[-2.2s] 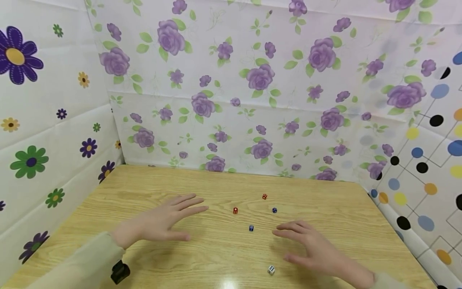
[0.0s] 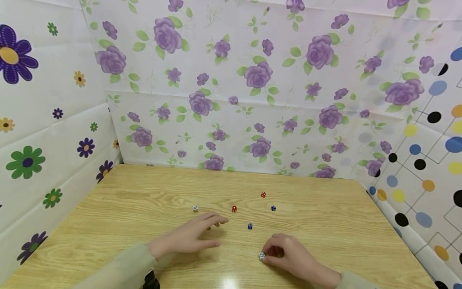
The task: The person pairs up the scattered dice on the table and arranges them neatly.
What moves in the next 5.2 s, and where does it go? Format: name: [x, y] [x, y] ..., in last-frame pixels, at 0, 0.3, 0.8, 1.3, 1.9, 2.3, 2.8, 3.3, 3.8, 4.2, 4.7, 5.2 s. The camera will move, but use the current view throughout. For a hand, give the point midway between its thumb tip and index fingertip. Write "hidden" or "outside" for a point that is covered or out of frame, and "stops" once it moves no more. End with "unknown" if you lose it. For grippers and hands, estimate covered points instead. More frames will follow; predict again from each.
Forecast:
white die: [262, 256] [260, 253] [258, 250] [257, 249] [256, 249] [255, 248] [254, 248] [254, 248] [255, 248] [254, 249] [255, 248] hidden
left hand: [223, 228] [230, 235] [243, 240] [250, 243] [251, 247] [251, 247] [250, 247] [250, 247] [245, 242] [221, 213] [197, 198] [195, 206]

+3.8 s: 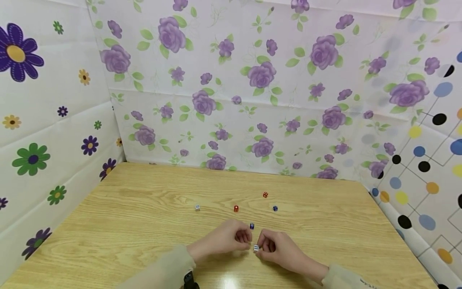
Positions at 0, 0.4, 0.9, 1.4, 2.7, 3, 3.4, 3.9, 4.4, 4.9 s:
white die: [198, 208] [198, 208] [198, 208] [198, 208] [201, 211] [209, 218] [220, 228] [230, 236] [239, 242] [245, 246]
left hand: [247, 241] [223, 213] [199, 197] [197, 205] [201, 211] [208, 218] [218, 227] [228, 236] [235, 241] [241, 244]

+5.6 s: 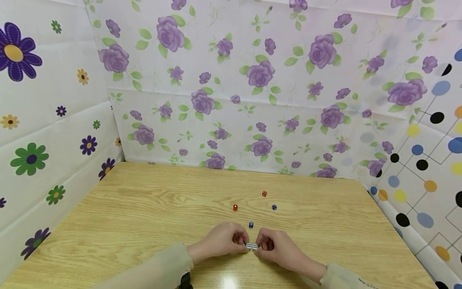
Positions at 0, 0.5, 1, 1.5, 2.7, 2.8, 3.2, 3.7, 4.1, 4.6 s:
left hand: [245, 244] [245, 245] [245, 245] [245, 245] [245, 218] [247, 219] [248, 223] [247, 223] [246, 226] [245, 231]

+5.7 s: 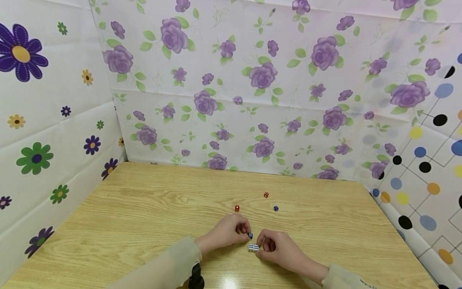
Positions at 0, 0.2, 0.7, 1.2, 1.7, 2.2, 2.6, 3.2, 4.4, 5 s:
blue die: [276, 209] [276, 209] [276, 209] [276, 209] [276, 209] [276, 208] [276, 208] [275, 211] [263, 228] [258, 234]
right hand: [253, 247] [253, 247] [254, 247] [263, 221] [270, 202] [272, 205] [272, 206] [271, 211] [259, 228] [255, 233]

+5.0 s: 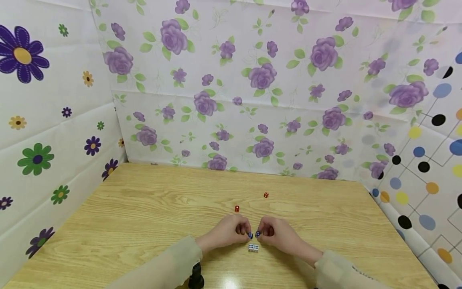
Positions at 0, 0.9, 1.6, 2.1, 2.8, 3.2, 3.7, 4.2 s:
left hand: [246, 234] [246, 234] [247, 233] [247, 233] [246, 234] [246, 234] [246, 234] [241, 225]

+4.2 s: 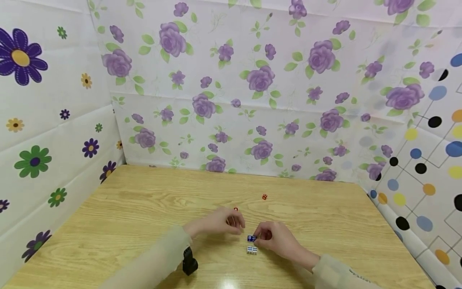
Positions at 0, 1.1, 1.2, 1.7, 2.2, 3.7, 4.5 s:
red die: [235, 209] [236, 210] [236, 210] [237, 211] [242, 215] [250, 228] [250, 228]
left hand: [240, 226] [233, 209] [233, 210] [235, 210] [239, 214] [245, 226] [245, 226]

